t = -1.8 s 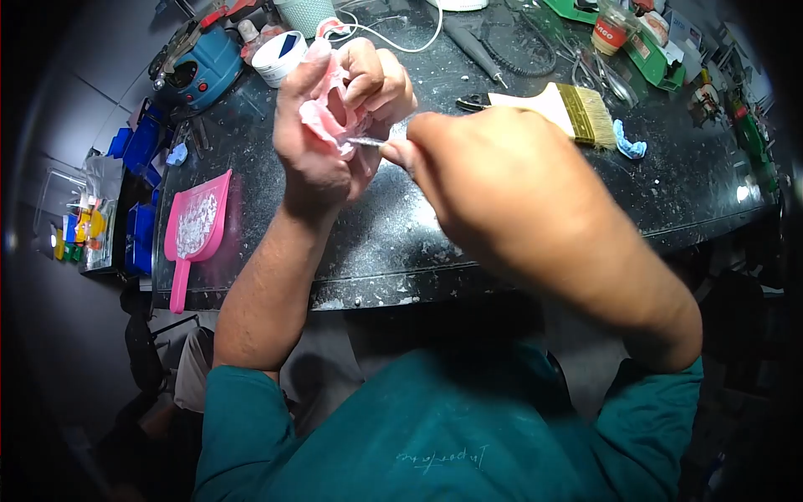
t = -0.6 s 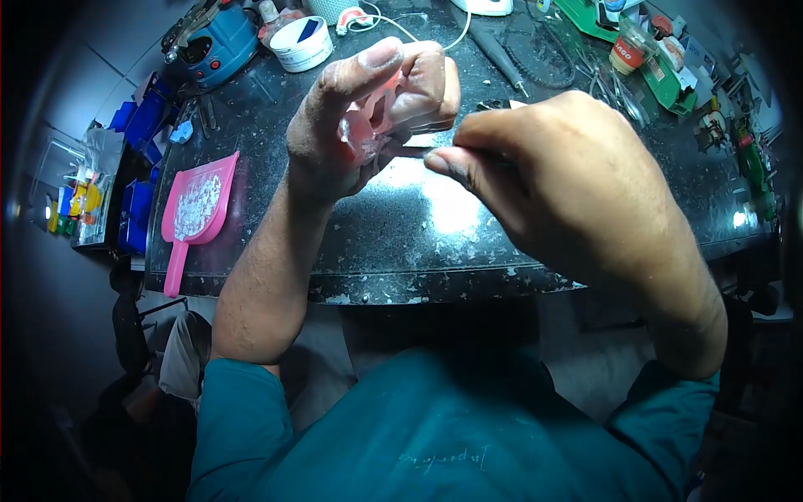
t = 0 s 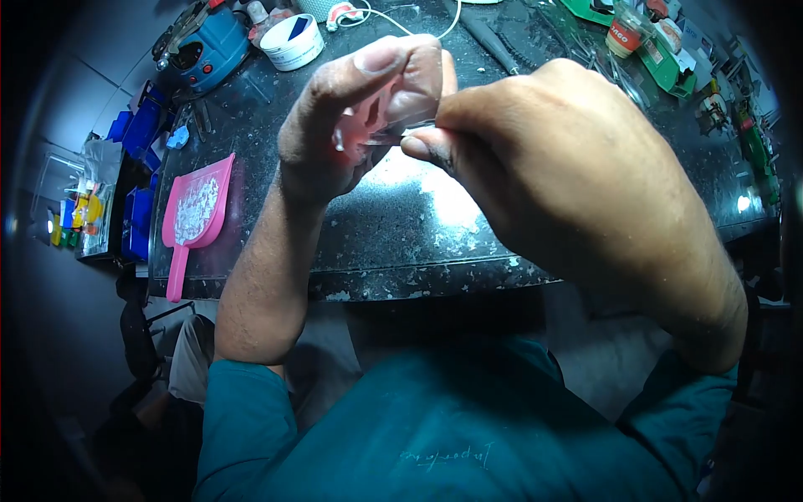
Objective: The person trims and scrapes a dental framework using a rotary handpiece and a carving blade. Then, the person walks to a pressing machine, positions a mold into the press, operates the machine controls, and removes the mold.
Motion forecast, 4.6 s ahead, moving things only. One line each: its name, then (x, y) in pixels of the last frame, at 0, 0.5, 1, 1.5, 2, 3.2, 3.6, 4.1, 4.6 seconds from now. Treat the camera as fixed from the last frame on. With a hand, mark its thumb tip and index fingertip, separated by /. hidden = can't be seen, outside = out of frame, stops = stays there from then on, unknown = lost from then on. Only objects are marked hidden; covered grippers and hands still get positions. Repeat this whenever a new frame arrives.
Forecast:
pink denture framework: (365, 120) (385, 128) (374, 107) (328, 92) (347, 108) (311, 89) (338, 102) (367, 104) (319, 87)
wooden-handled carving knife: (393, 139) (406, 149) (387, 134) (405, 117) (389, 136) (394, 126) (394, 128) (389, 140) (418, 118)
left hand: (402, 147)/(403, 73) (415, 141)/(422, 66) (364, 53)/(410, 91) (299, 25)/(365, 89) (403, 112)/(390, 44) (286, 14)/(342, 82) (398, 101)/(360, 32) (412, 107)/(417, 39) (287, 10)/(356, 82)
right hand: (418, 145)/(469, 154) (443, 155)/(490, 161) (423, 134)/(461, 155) (443, 128)/(475, 132) (403, 150)/(458, 148) (427, 149)/(461, 160) (425, 138)/(458, 150) (419, 154)/(460, 170) (452, 139)/(477, 148)

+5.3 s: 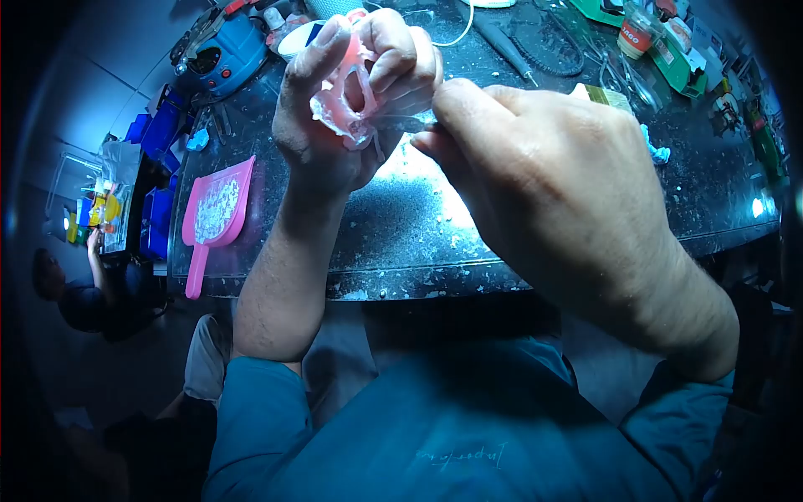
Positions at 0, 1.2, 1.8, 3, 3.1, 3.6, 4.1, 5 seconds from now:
pink denture framework: (344, 100) (341, 96) (351, 104) (341, 92) (340, 93) (352, 77) (381, 59) (367, 65)
wooden-handled carving knife: (412, 122) (411, 124) (404, 130) (410, 108) (413, 110) (407, 106) (454, 65) (418, 93)
left hand: (309, 28)/(379, 81) (295, 51)/(398, 75) (281, 56)/(432, 60) (405, 90)/(341, 37) (392, 101)/(353, 31) (310, 17)/(390, 39) (340, 28)/(365, 21) (343, 28)/(346, 15)
right hand: (452, 150)/(477, 133) (473, 132)/(465, 106) (452, 150)/(468, 136) (454, 117)/(455, 92) (473, 123)/(471, 101) (461, 129)/(488, 132) (441, 83)/(436, 102) (445, 127)/(452, 115)

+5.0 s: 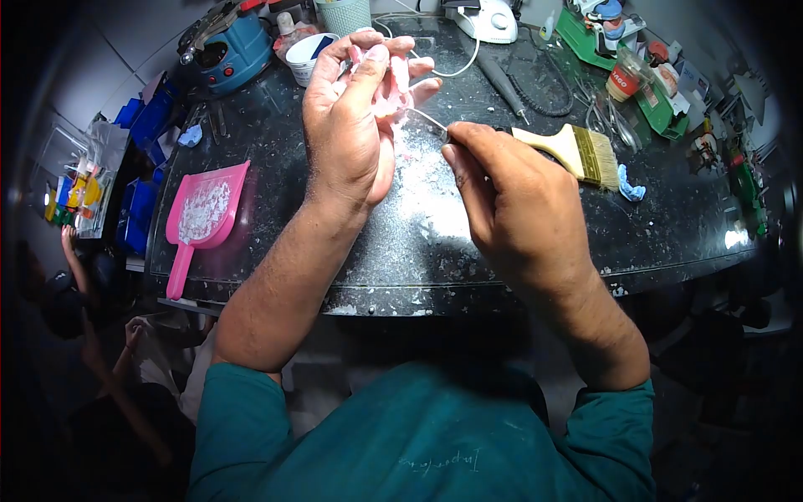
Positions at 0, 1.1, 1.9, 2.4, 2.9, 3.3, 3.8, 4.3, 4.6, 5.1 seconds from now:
pink denture framework: (390, 90) (389, 89) (382, 94) (384, 93) (378, 90) (381, 91) (378, 89) (400, 92) (407, 99) (399, 99)
wooden-handled carving knife: (438, 125) (420, 145) (437, 132) (419, 137) (412, 138) (413, 139) (407, 129) (416, 130) (415, 122) (435, 141)
left hand: (375, 51)/(378, 38) (344, 45)/(374, 37) (338, 48)/(368, 45) (331, 43)/(367, 36) (326, 43)/(359, 27) (327, 43)/(360, 28) (328, 42)/(360, 35) (389, 44)/(406, 40) (399, 48)/(416, 46) (376, 48)/(409, 41)
right hand: (459, 160)/(465, 149) (445, 141)/(421, 164) (453, 140)/(440, 177) (442, 175)/(439, 146) (435, 172)/(431, 140) (433, 175)/(430, 142) (419, 149)/(416, 127) (449, 164)/(447, 154) (460, 165)/(467, 161) (487, 127)/(479, 107)

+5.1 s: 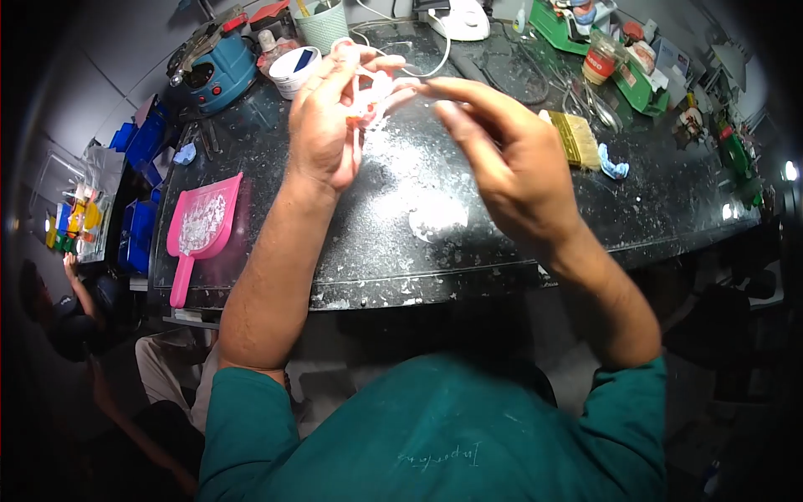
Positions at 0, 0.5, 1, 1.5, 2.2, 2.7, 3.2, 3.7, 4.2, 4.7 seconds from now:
pink denture framework: (371, 100) (359, 88) (340, 128) (380, 94) (367, 98) (361, 88) (366, 65) (425, 97) (405, 100) (403, 103)
wooden-handled carving knife: (403, 134) (424, 151) (426, 125) (468, 98) (383, 68) (405, 88) (424, 107) (589, 109) (547, 145) (547, 161)
left hand: (346, 56)/(376, 47) (326, 38)/(389, 40) (310, 70)/(334, 86) (322, 86)/(404, 50) (315, 52)/(366, 48) (298, 68)/(373, 62) (338, 63)/(398, 72) (440, 118)/(432, 86) (439, 112)/(428, 65) (432, 112)/(433, 74)
right hand: (446, 114)/(439, 97) (390, 133)/(394, 115) (365, 150)/(372, 164) (428, 108)/(424, 83) (440, 108)/(412, 78) (417, 115)/(381, 83) (432, 108)/(414, 84) (597, 153)/(564, 92) (492, 139)/(502, 94) (469, 148)/(488, 103)

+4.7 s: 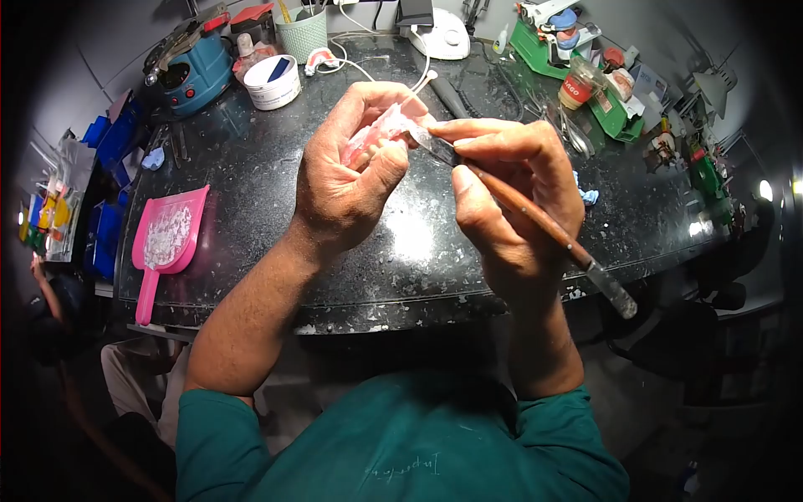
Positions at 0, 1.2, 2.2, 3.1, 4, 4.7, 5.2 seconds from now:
pink denture framework: (379, 133) (392, 149) (384, 150) (382, 144) (392, 160) (391, 153) (375, 139)
wooden-handled carving knife: (524, 208) (555, 212) (556, 186) (556, 174) (555, 147) (573, 197) (575, 203)
left hand: (409, 146)/(412, 104) (414, 165)/(438, 140) (407, 162)/(430, 146) (407, 155)/(427, 140) (413, 180)/(442, 155) (421, 173)/(443, 138) (403, 155)/(430, 103)
right hand: (445, 190)/(470, 145) (478, 191)/(482, 173) (472, 181)/(475, 166) (471, 172)/(475, 155) (473, 164)/(474, 153) (486, 184)/(487, 163) (510, 166)/(514, 137)

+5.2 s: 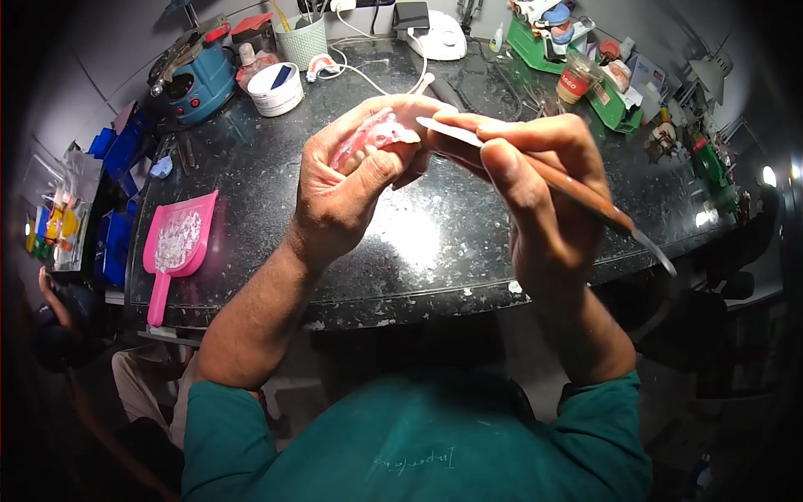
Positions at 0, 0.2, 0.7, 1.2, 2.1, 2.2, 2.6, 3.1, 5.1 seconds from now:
pink denture framework: (374, 137) (366, 135) (366, 142) (380, 133) (344, 138) (342, 137) (333, 117) (324, 103) hidden
wooden-handled carving knife: (562, 184) (580, 198) (562, 211) (520, 132) (560, 209) (552, 211) (600, 133) (559, 201) (436, 197)
left hand: (400, 150)/(423, 101) (391, 149)/(408, 89) (396, 150)/(413, 92) (409, 153)/(434, 92) (293, 86)/(397, 101) (291, 87)/(396, 98) (268, 67)/(374, 63) (280, 76)/(351, 49) (117, 430)/(105, 415)
right hand: (497, 153)/(501, 127) (480, 165)/(504, 139) (434, 158)/(463, 157) (510, 98)/(480, 103) (412, 171)/(446, 159) (400, 170)/(431, 155) (625, 128)/(572, 87) (516, 144)/(511, 127) (532, 432)/(532, 434)

